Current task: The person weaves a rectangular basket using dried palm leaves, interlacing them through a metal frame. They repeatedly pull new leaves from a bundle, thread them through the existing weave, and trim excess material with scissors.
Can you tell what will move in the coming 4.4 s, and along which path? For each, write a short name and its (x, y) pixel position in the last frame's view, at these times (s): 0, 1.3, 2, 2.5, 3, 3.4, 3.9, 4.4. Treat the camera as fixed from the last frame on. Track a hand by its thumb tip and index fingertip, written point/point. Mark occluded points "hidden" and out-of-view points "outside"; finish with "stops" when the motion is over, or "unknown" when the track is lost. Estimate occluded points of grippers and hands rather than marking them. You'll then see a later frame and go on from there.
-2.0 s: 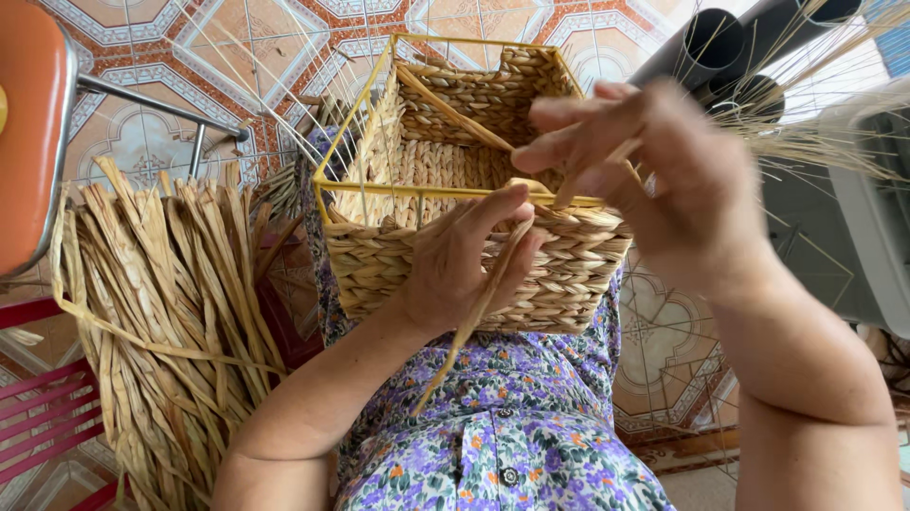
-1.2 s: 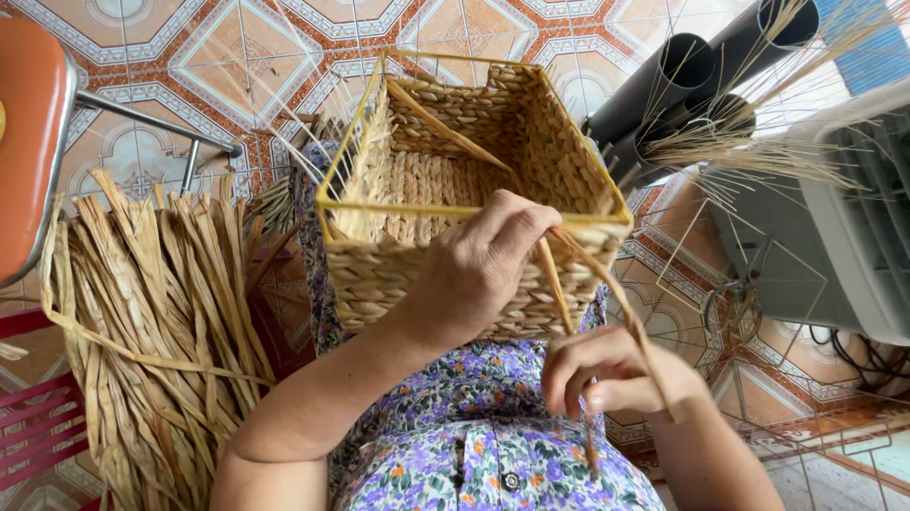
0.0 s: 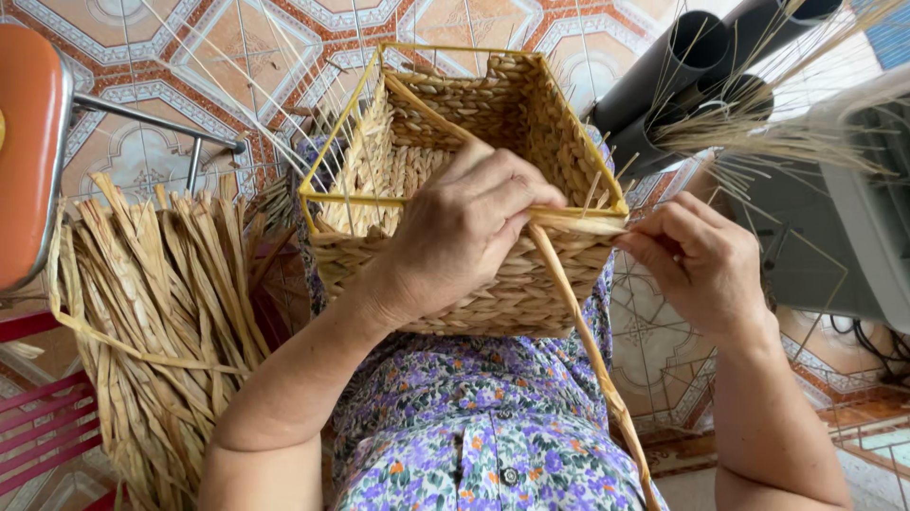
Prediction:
thick orange-tan leaf strand: (594, 355) (605, 281) (608, 236) (632, 250) (632, 267) (629, 273) (626, 281) (622, 289)
short thin dried leaf strand: (586, 223) (598, 219) (607, 254) (609, 261) (604, 246) (592, 227) (599, 236) (601, 229)
left hand: (545, 220)/(551, 205) (591, 226)/(606, 212) (571, 245)/(572, 200) (587, 239)/(587, 213) (577, 252)/(592, 234) (576, 275)/(579, 255) (570, 269)/(578, 246) (576, 276)/(584, 264)
right hand: (621, 237)/(640, 228) (620, 258)/(653, 209) (632, 256)/(646, 242) (643, 279)/(649, 264) (632, 268)/(644, 267) (604, 247)/(614, 236) (605, 252)/(611, 239) (614, 230)/(615, 221)

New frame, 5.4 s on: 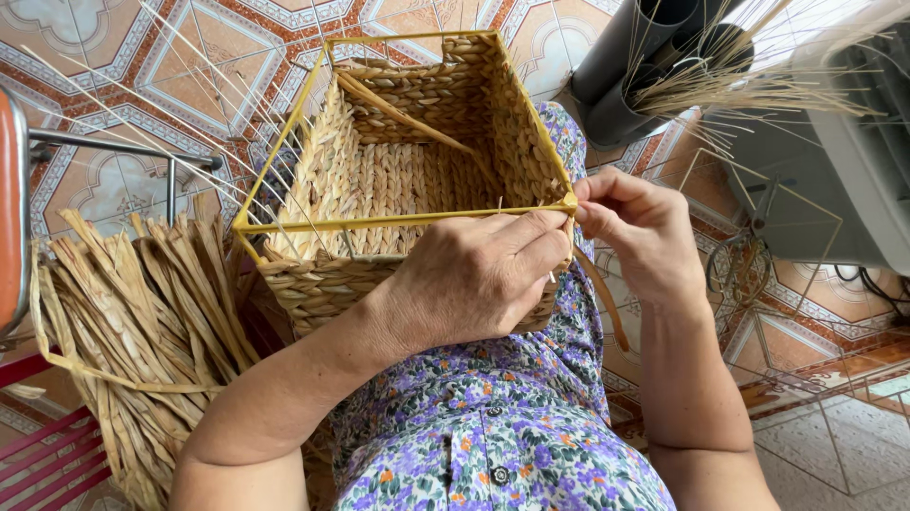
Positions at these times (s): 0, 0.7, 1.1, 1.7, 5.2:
large metal scissors: (746, 244) (746, 244) (746, 244) (746, 244) (629, 226)
thick orange-tan leaf strand: (600, 291) (591, 280) (585, 274) (665, 304) (567, 289)
short thin dried leaf strand: (572, 209) (583, 200) (577, 192) (600, 204) hidden
left hand: (542, 275)/(556, 246) (546, 256)/(541, 229) (540, 234)/(536, 198) (521, 233)/(527, 209) outside
right hand: (579, 208)/(575, 197) (603, 198)/(603, 195) (597, 189)/(593, 185) (655, 197)/(657, 198) (649, 261)/(613, 181)

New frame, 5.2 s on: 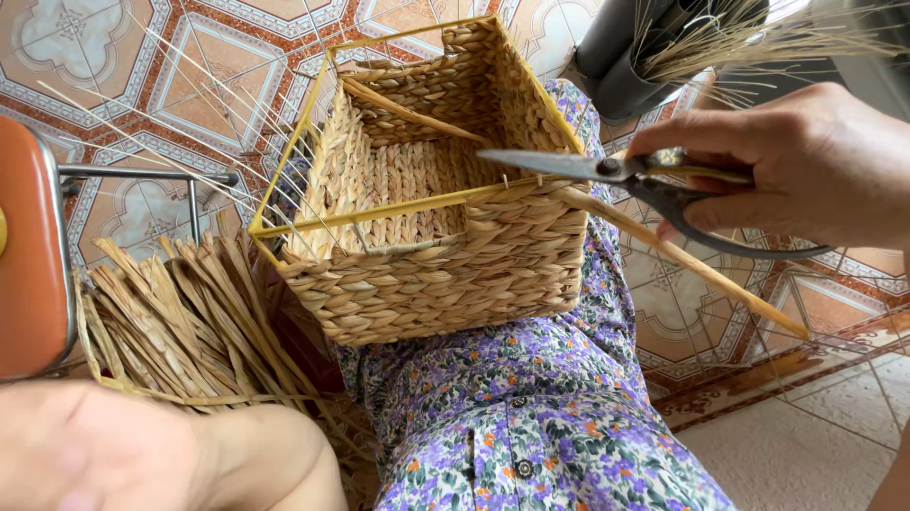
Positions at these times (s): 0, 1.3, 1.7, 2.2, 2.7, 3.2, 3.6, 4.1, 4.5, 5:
woven basket with yellow metal frame: (427, 192) (426, 184) (424, 184) (422, 188) (424, 194) (425, 190) (421, 186) (402, 199) (393, 240) (470, 152)
large metal scissors: (654, 182) (550, 272) (539, 264) outside (797, 193) (780, 204) stops
thick orange-tan leaf strand: (682, 258) (682, 258) (682, 258) (682, 258) (682, 258) (682, 258) (585, 213) (599, 66) (384, 50) (351, 123)
short thin dried leaf strand: hidden (618, 168) (618, 168) (618, 168) (618, 168) (618, 168) (618, 168) (504, 177) (364, 187) (314, 193)
left hand: outside/(3, 461) (484, 235)/(503, 191) (495, 247)/(488, 187) (506, 196)/(516, 175) (483, 190)/(499, 166) (522, 182)/(551, 149) (530, 172)/(555, 135) (574, 141)/(580, 106) (312, 179)/(267, 150) (268, 140)/(263, 121)
right hand: (676, 223)/(631, 146) (578, 296)/(545, 227) (560, 285)/(546, 213) outside (778, 185)/(835, 166) (795, 172)/(813, 162) (592, 239)/(603, 225) (647, 119)/(668, 72) (639, 23)/(644, 15) (651, 63)/(637, 80)

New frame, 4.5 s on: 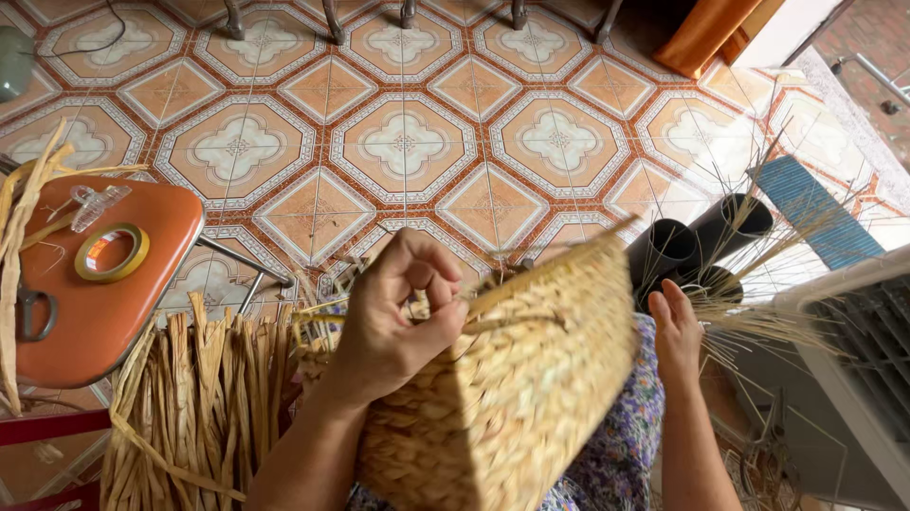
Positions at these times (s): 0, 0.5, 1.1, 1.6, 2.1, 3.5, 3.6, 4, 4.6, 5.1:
woven basket with yellow metal frame: (476, 369) (526, 332) (513, 311) (512, 310) (520, 317) stops
thick orange-tan leaf strand: (555, 263) (467, 284) (436, 313) (400, 312) (442, 283) (411, 290) (411, 288) (410, 286) (415, 303) (421, 301)
short thin dried leaf strand: (515, 322) (438, 318) (387, 316) (395, 325) (397, 321) hidden hidden hidden hidden hidden
left hand: (460, 309)/(451, 285) (395, 274)/(400, 263) (386, 294)/(381, 282) (378, 292)/(373, 286) (401, 296)/(404, 285) (403, 289)/(402, 283) (405, 289)/(403, 284) (408, 286)/(401, 282) (417, 286)/(415, 285) (409, 286)/(400, 287)
right hand: (657, 281)/(658, 277) (663, 309)/(651, 317) (582, 303)/(577, 298) (401, 293)/(398, 278) (442, 306)/(446, 279) (426, 315)/(420, 298) (424, 314)/(418, 297) (410, 306)/(409, 298) (431, 296)/(436, 284) (447, 301)/(450, 294)

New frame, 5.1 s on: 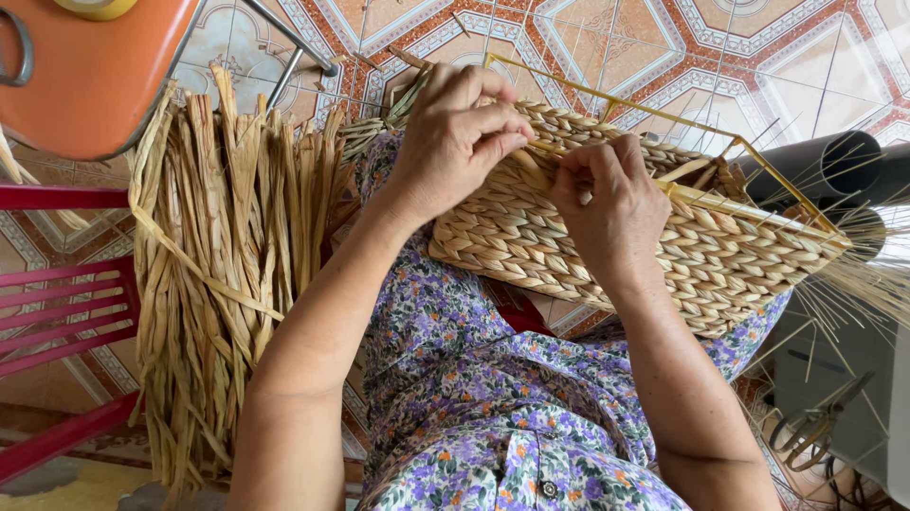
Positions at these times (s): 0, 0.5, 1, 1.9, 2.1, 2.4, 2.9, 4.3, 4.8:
thick orange-tan leaf strand: (537, 170) (540, 169) (580, 195) (579, 193) (572, 192) (561, 205) (561, 205) (537, 187) (543, 162)
long pale dried leaf strand: hidden hidden hidden (106, 166) (106, 159) (449, 230) (573, 316) (533, 160) (551, 220)
left hand: (522, 139)/(510, 137) (529, 143)/(528, 121) (276, 202)/(267, 193) (110, 183)/(139, 188) (101, 195)/(129, 195) (385, 289)/(394, 298) (536, 349)/(533, 343) (511, 173)/(505, 169) (524, 160)/(512, 156)
right hand: (563, 173)/(574, 166) (570, 170)/(579, 165) (664, 237)/(658, 243) (652, 252)/(648, 254) (634, 248)/(628, 247) (593, 278)/(587, 268) (716, 272)/(694, 275) (544, 168)/(547, 146) (549, 157)/(572, 148)

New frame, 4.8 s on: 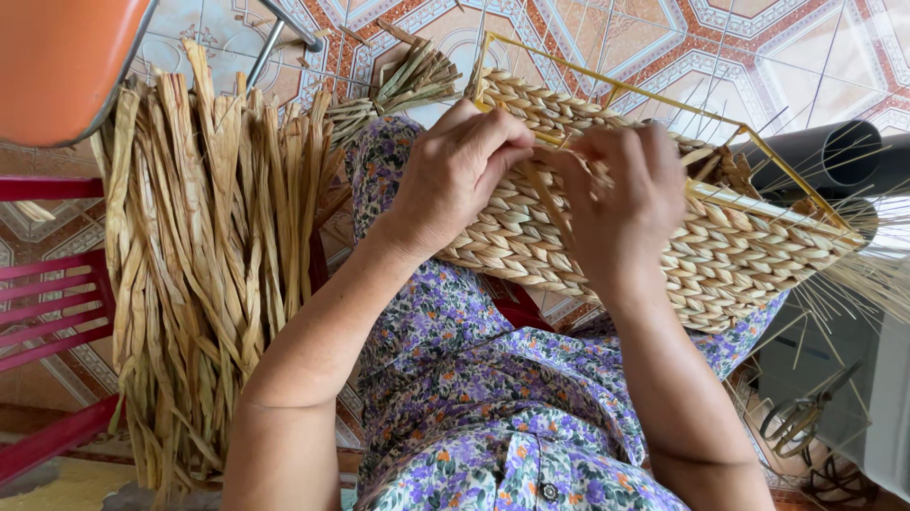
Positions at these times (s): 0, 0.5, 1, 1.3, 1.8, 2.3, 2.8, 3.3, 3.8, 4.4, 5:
thick orange-tan leaf strand: (555, 156) (602, 150) (608, 179) (600, 167) (583, 176) (581, 177) (579, 178) (577, 179) (605, 207) (598, 192) (632, 171)
long pale dried leaf strand: (557, 216) (598, 264) (538, 286) (531, 288) (536, 289) (606, 335) (700, 186) (714, 202) (675, 208) (617, 331) (599, 343)
left hand: (530, 152)/(518, 148) (552, 141)/(547, 139) (556, 150)/(551, 144) (558, 157)/(559, 152) (552, 139)/(558, 119) (549, 165)/(559, 148) (564, 154)/(566, 149) (577, 156)/(572, 156) (590, 168)/(594, 165) (581, 176)/(587, 164) (599, 162)/(594, 158)
right hand: (558, 149)/(584, 140) (701, 174)/(666, 168) (552, 174)/(553, 169) (610, 190)/(632, 164) (608, 212)/(622, 194) (566, 194)/(569, 174) (625, 207)/(634, 158) (572, 189)/(588, 179) (652, 204)/(678, 204) (610, 219)/(629, 214) (599, 183)/(609, 182)

